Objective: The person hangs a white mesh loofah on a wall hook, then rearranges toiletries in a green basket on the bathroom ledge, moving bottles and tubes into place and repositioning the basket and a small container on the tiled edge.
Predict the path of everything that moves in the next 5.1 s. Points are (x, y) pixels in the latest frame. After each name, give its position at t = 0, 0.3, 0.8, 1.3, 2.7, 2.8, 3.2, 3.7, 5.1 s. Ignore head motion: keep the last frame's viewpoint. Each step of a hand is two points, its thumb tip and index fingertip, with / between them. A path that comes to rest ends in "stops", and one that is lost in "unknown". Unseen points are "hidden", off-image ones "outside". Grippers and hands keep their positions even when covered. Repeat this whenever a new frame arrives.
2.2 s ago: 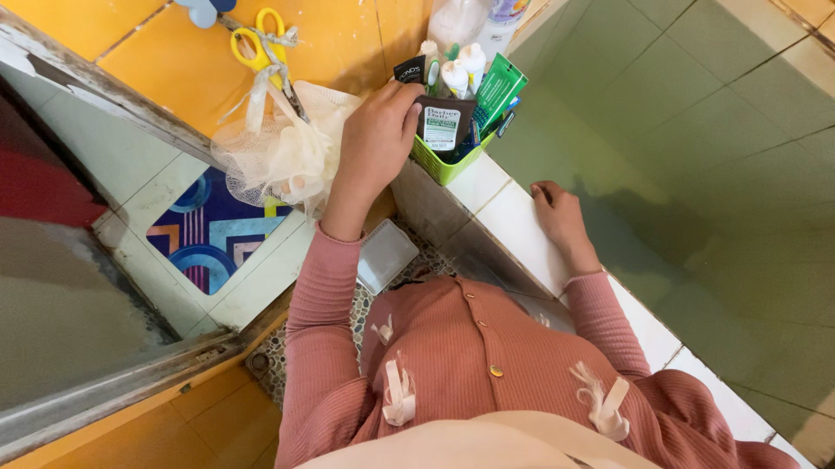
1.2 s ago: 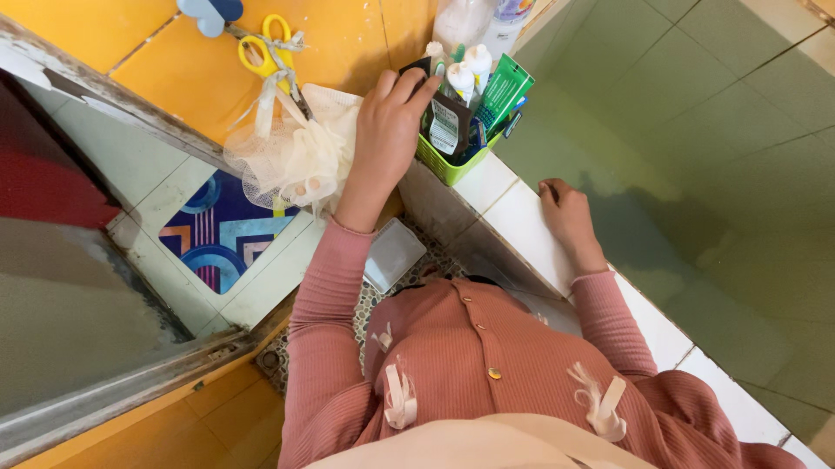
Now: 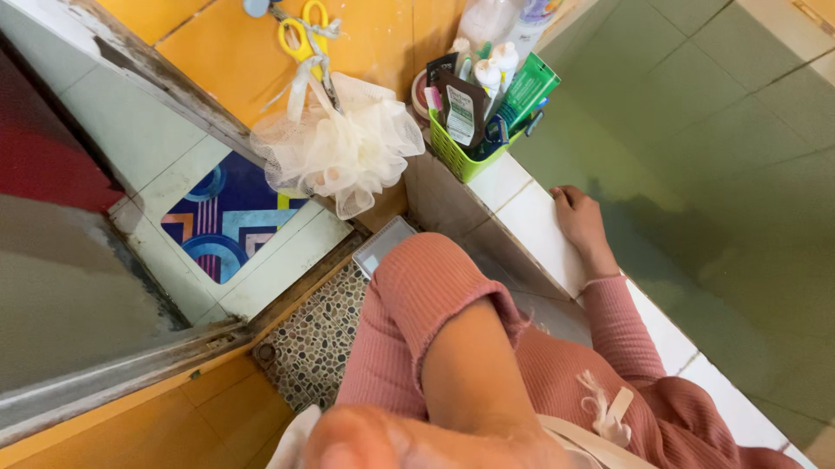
dark brown face wash tube with white label: (462, 112) (462, 112) (462, 112) (462, 112) (470, 93) (469, 92) (461, 89) (458, 94) (467, 138)
black Pond's tube: (441, 68) (441, 68) (441, 68) (428, 73) (483, 125) (481, 127) (492, 132) (493, 134) (478, 147)
left hand: outside (384, 137)/(298, 113) (425, 74)/(417, 41) (413, 60)/(416, 49) (471, 120)/(477, 104) (471, 118)/(476, 104) (483, 135)/(495, 120) (489, 131)/(495, 89) (471, 140)/(476, 127)

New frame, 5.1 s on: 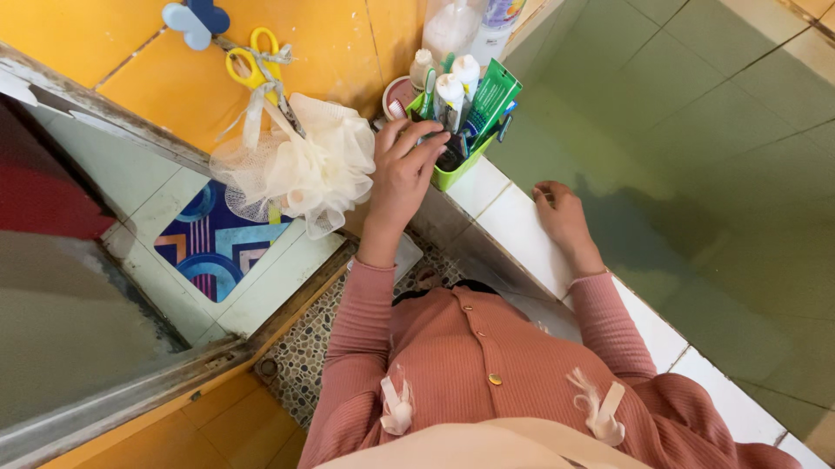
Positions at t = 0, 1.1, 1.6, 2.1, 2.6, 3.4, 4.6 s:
small clear bottle with white cap: (421, 68) (421, 68) (421, 68) (421, 68) (424, 68) (405, 44) (432, 110)
left hand: (442, 150)/(445, 137) (430, 160)/(446, 148) (423, 163)/(438, 136) (428, 143)/(431, 117) (406, 76)/(434, 55) (410, 71)/(396, 26) (444, 129)/(401, 63)
right hand: (536, 191)/(539, 186) (533, 193)/(528, 195) (534, 193)/(530, 195) (536, 193)/(535, 191) (536, 189)/(539, 183) (537, 191)/(537, 190) (494, 162)/(497, 138)

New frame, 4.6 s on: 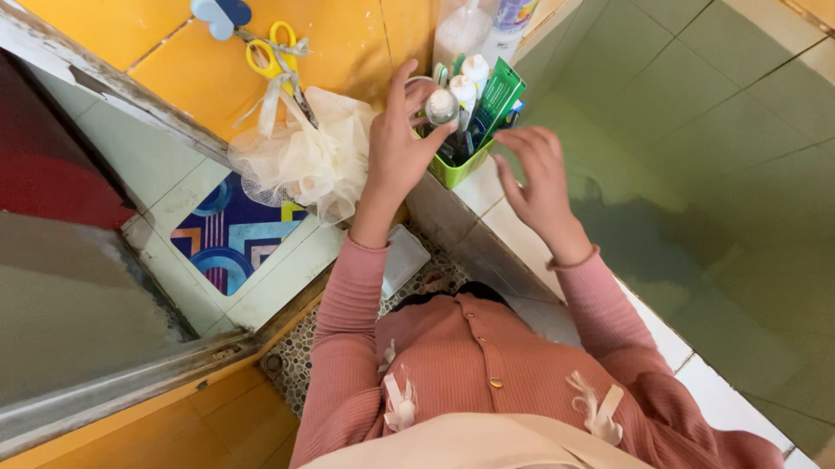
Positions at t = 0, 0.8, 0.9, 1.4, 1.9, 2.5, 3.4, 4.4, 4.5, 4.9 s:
small clear bottle with white cap: (441, 108) (454, 116) (451, 115) (454, 117) (458, 115) (450, 121) (456, 130) stops
left hand: (452, 127)/(413, 62) (458, 131)/(433, 80) (461, 128)/(436, 80) (460, 130)/(431, 78) (463, 135)/(433, 77) (449, 162)/(417, 116) (449, 168)/(435, 146) (563, 192)/(562, 193) (555, 182)/(555, 184) (549, 185)/(550, 189)
right hand: (499, 160)/(503, 136) (453, 122)/(460, 78) (456, 117)/(460, 68) (456, 122)/(458, 77) (458, 130)/(467, 91) (458, 124)/(457, 94) (466, 198)/(510, 150) (566, 212)/(583, 203) (561, 210)/(579, 198) (573, 211)/(585, 204)

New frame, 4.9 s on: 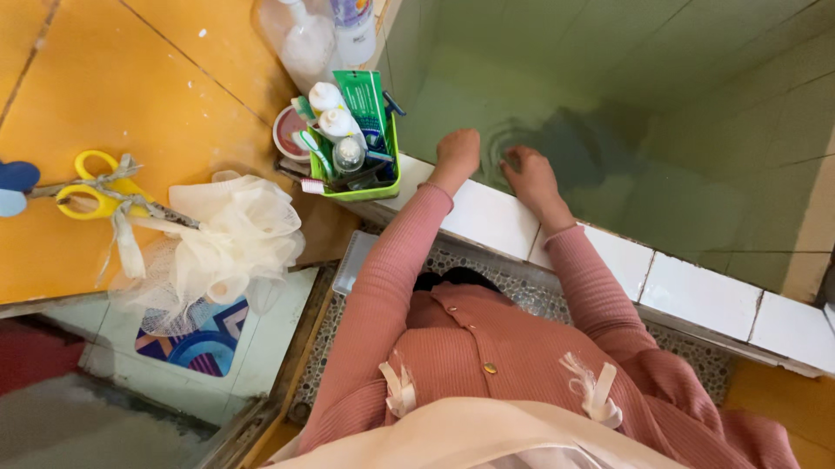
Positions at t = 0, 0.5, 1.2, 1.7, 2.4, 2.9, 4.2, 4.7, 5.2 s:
green plastic toiletry basket: (355, 159) (355, 159) (355, 159) (355, 159) (355, 159) (355, 159) (386, 155) stops
left hand: (470, 147)/(472, 149) (470, 151)/(471, 152) (474, 150)/(474, 153) (473, 135)/(473, 135) (498, 198)/(501, 189) (346, 223)/(327, 201) (401, 197)/(349, 172) (405, 196)/(339, 173) (402, 195)/(336, 175)
right hand: (502, 163)/(510, 152) (496, 169)/(506, 151) (498, 167)/(498, 158) (498, 169)/(502, 163) (492, 170)/(497, 155) (485, 152)/(481, 139) (422, 179)/(409, 87) (420, 182)/(414, 72) (416, 186)/(416, 72)

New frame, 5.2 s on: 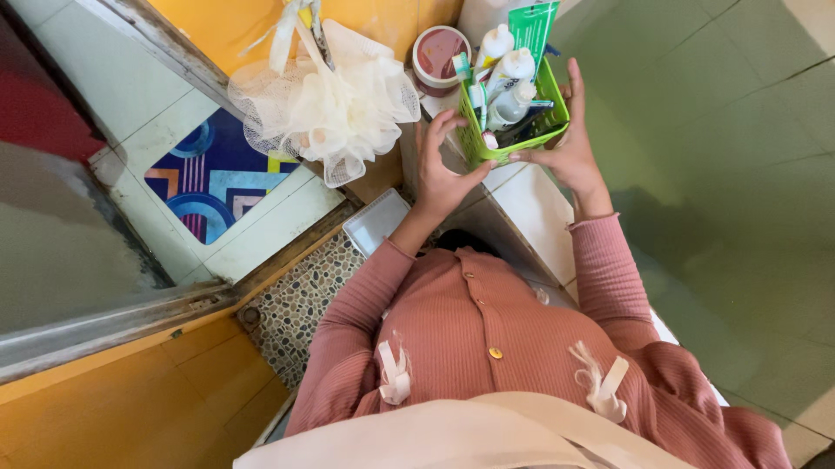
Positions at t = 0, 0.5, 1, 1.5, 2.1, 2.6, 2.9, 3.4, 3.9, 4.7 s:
green plastic toiletry basket: (513, 115) (510, 59) (457, 30) (459, 28) (459, 33) (454, 35) (454, 32) (465, 30) (456, 38) (456, 42)
left hand: (492, 164)/(451, 110) (487, 115)/(430, 43) (444, 88)/(385, 28) (450, 84)/(391, 32) (454, 91)/(386, 35) (446, 88)/(389, 47) (446, 87)/(382, 41) (451, 85)/(387, 38) (449, 102)/(429, 76) (450, 97)/(411, 49)
right hand: (511, 162)/(575, 60) (509, 112)/outside (461, 83)/outside (455, 110)/(514, 52) (440, 99)/(501, 19) (432, 93)/(503, 20) (427, 90)/(490, 20) (429, 91)/(493, 19) (443, 108)/(491, 37) (465, 90)/(470, 51)

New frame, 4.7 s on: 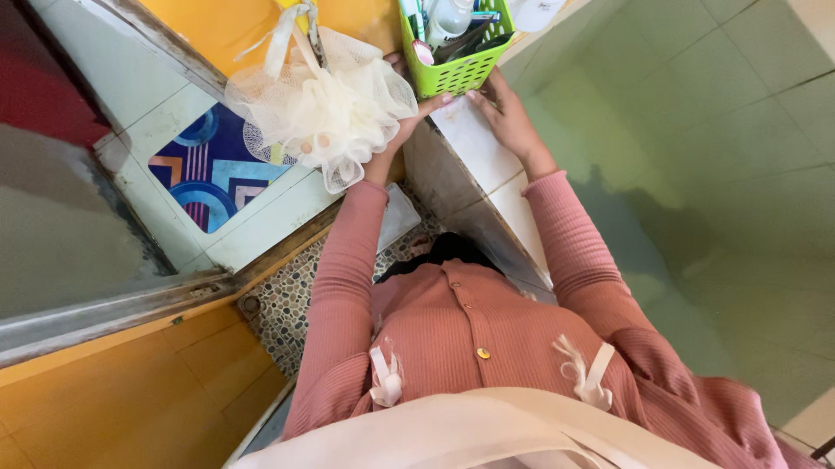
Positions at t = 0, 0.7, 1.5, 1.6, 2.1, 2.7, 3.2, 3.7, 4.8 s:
left hand: (451, 98)/(413, 49) (444, 104)/(402, 73) (558, 181)/(556, 182) (559, 191)/(558, 190) (595, 211)/(595, 211) (591, 199)/(589, 203) (538, 199)/(554, 173) (410, 451)/(429, 452) (425, 361)/(417, 332)
right hand: (467, 92)/(473, 52) (515, 108)/(541, 68) (613, 265)/(612, 258) (632, 284)/(639, 278) (644, 320)/(643, 321) (646, 317)/(644, 321) (637, 301)/(643, 299) (570, 209)/(583, 202) (531, 126)/(540, 114)

